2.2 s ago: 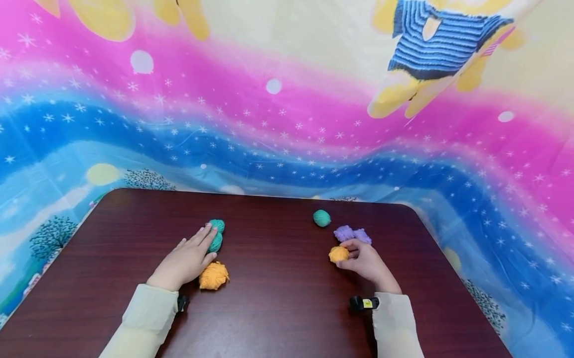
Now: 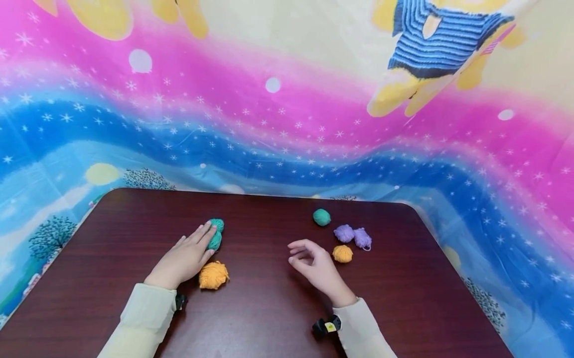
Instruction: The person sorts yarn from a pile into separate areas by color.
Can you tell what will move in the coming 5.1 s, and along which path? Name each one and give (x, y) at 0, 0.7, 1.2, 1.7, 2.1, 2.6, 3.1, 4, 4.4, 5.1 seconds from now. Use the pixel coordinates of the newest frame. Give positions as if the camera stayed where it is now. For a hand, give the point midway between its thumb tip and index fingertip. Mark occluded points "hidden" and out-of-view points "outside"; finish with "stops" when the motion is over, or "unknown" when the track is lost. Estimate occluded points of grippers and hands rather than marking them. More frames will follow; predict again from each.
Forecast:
large orange yarn ball: (213, 275) (213, 275) (213, 275) (213, 275) (212, 275) (214, 274) (216, 274) (226, 270) (242, 263) (285, 247)
right hand: (292, 254) (247, 273) (225, 276) (216, 276) (215, 278) (219, 277) (220, 276) (227, 273) (244, 265) (287, 248)

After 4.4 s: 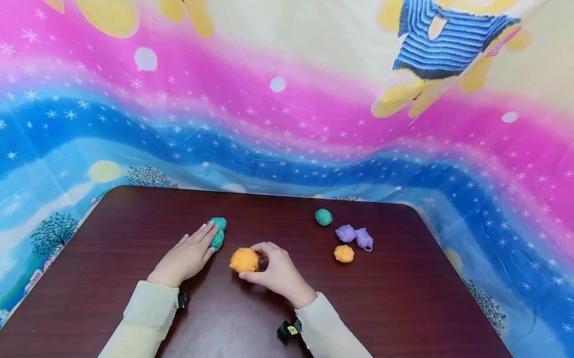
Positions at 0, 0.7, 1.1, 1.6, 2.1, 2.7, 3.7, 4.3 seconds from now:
large orange yarn ball: (244, 262) (287, 246) (314, 240) (343, 236) (369, 240) (370, 253) (364, 256) (365, 259)
right hand: (246, 264) (289, 248) (316, 241) (346, 237) (373, 240) (374, 254) (368, 258) (367, 248)

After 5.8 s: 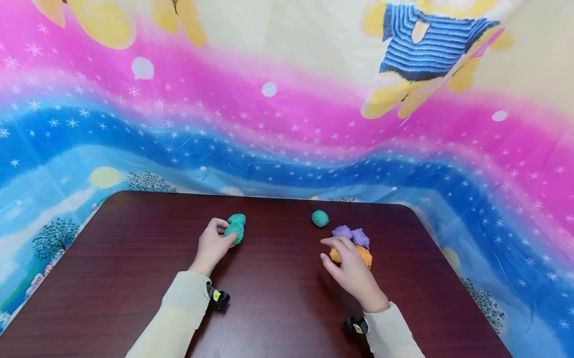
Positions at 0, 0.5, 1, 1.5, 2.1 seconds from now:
two-lobed green yarn bundle: (236, 229) (261, 221) (282, 218) (292, 220) (305, 222)
left hand: (234, 232) (261, 226) (283, 224) (294, 224) (302, 228)
right hand: (324, 251) (336, 237) (343, 223) (342, 220) (344, 218)

